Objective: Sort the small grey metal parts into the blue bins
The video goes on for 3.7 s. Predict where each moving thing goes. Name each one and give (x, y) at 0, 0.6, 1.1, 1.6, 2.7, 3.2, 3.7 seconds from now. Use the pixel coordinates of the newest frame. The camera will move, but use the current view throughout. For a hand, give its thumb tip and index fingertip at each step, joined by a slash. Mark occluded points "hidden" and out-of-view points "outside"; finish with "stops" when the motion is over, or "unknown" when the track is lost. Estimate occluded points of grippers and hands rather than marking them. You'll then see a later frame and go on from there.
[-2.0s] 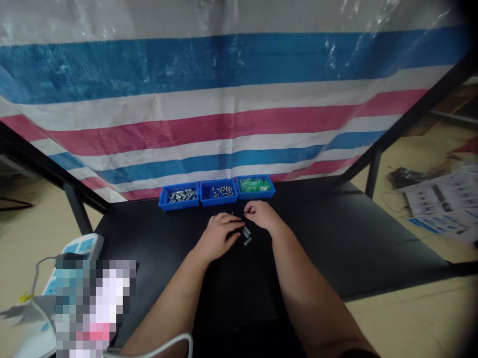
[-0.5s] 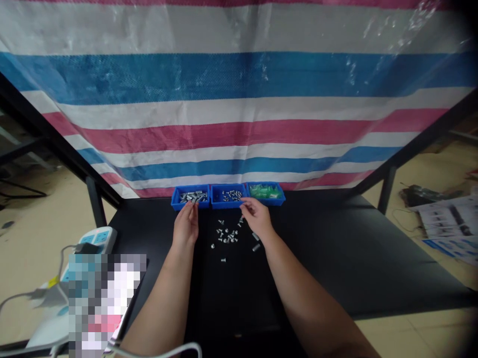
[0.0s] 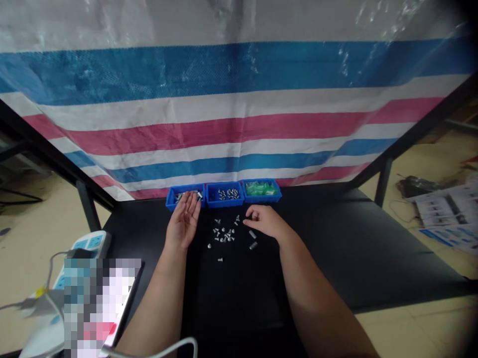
grey metal sleeve: (252, 235) (248, 225) (246, 208) hidden hidden hidden hidden
left hand: (187, 202)/(188, 193) (224, 260)/(228, 249) (218, 239)/(221, 240) (210, 216)/(212, 218) (221, 228)/(225, 223) (214, 256)/(218, 254) (209, 246)/(208, 244)
right hand: (245, 221)/(248, 219) (248, 220)/(246, 222) (244, 207)/(247, 210) (229, 218)/(230, 221) (253, 245)/(248, 244) (256, 244)/(254, 241) (254, 245)/(252, 247)

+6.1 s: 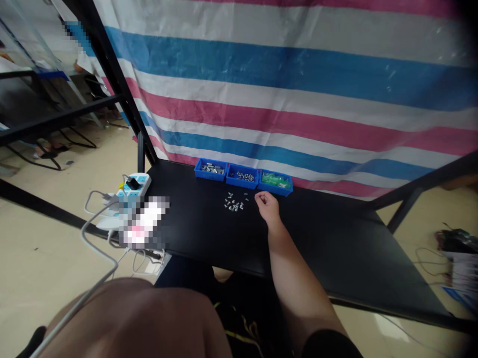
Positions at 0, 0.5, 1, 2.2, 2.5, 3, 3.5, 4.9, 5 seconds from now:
right hand: (257, 196)/(256, 197) (256, 197)/(255, 198) (254, 198)/(253, 198) (257, 190)/(254, 188) (253, 193)/(254, 194) (254, 188)/(258, 175) (256, 195)/(253, 194) (242, 182)/(245, 171) (238, 189)/(236, 182)

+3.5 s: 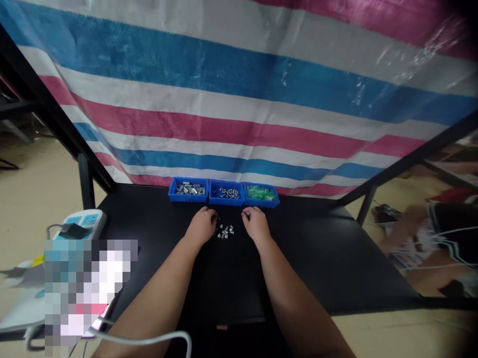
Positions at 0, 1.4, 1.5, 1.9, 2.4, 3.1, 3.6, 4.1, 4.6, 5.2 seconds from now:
left hand: (215, 217)/(218, 217) (214, 223)/(217, 216) (213, 222)/(215, 218) (212, 219)/(214, 219) (212, 217)/(213, 217) (219, 213)/(221, 211) (211, 219)/(212, 217) (219, 211)/(221, 211) (216, 229)/(217, 224) (212, 223)/(216, 222)
right hand: (244, 214)/(241, 212) (228, 204)/(230, 190) (224, 212)/(221, 204) (220, 217)/(217, 214) (228, 199)/(227, 193) (221, 211)/(222, 211) (234, 199)/(232, 194) (219, 208)/(219, 210) (235, 194)/(239, 190) (224, 223)/(222, 222)

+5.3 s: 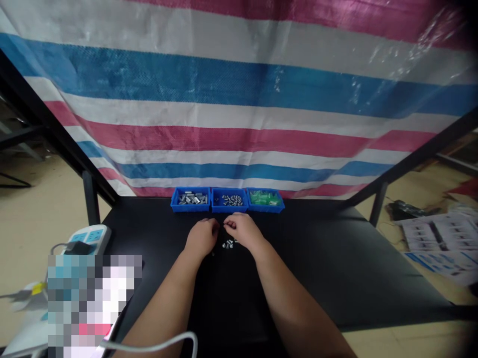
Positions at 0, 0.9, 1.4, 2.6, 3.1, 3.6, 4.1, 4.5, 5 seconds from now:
left hand: (215, 230)/(219, 228) (224, 227)/(224, 219) (215, 253)/(217, 247) (221, 247)/(225, 243) (224, 238)/(227, 239) (226, 227)/(227, 222) (225, 241)/(229, 240) (227, 241)/(232, 240) (225, 226)/(228, 227)
right hand: (227, 225)/(224, 224) (222, 221)/(225, 224) (234, 204)/(238, 204) (239, 208)/(241, 199) (233, 216)/(230, 216) (232, 205)/(232, 206) (239, 211)/(237, 212) (238, 217)/(235, 217) (230, 227)/(228, 224)

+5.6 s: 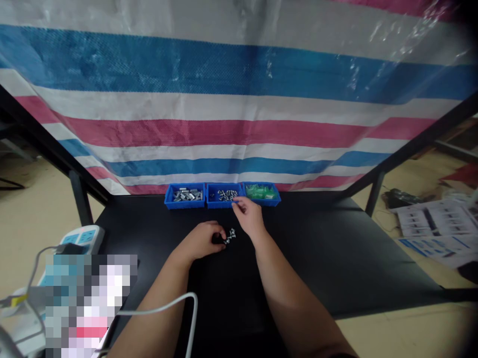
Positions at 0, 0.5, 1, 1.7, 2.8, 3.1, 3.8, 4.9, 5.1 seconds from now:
small silver screw: hidden hidden hidden hidden hidden (227, 242) (227, 242) (222, 233) (222, 231)
left hand: (223, 246)/(227, 240) (223, 237)/(225, 235) (220, 224)/(220, 223) (225, 231)/(228, 227) (225, 234)/(226, 234) (224, 221)/(224, 220) (229, 236)/(234, 232) (226, 238)/(227, 237) (223, 232)/(223, 232)
right hand: (233, 204)/(232, 200) (235, 231)/(230, 228) (230, 207)/(230, 197) (233, 200)/(235, 199) (229, 210)/(230, 196) (224, 217)/(222, 216) (232, 206)/(232, 205) (231, 236)/(231, 231) (229, 239)/(230, 238)

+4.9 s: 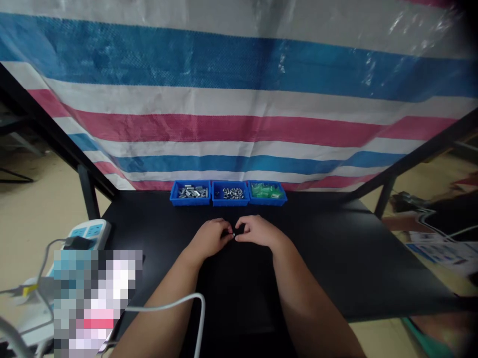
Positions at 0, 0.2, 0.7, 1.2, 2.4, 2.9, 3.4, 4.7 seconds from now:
blue bin of grey metal sleeves: (190, 193) (190, 193) (190, 193) (190, 193) (190, 193) (190, 193) (191, 194) (214, 230)
blue bin of small screws: (230, 193) (230, 193) (230, 193) (230, 193) (242, 217) (256, 228) (261, 224) (289, 227)
left hand: (231, 235)/(232, 234) (228, 229)/(228, 229) (224, 221)/(224, 222) (226, 225)/(225, 220) (233, 232)/(221, 206) (244, 247)/(235, 217) (178, 191)/(173, 191) (215, 259)/(191, 236)
right hand: (236, 233)/(236, 229) (234, 236)/(235, 236) (226, 211)/(226, 210) (228, 203)/(228, 202) (257, 227)/(255, 219) (273, 227)/(271, 226) (282, 223)/(280, 226) (224, 225)/(233, 212)

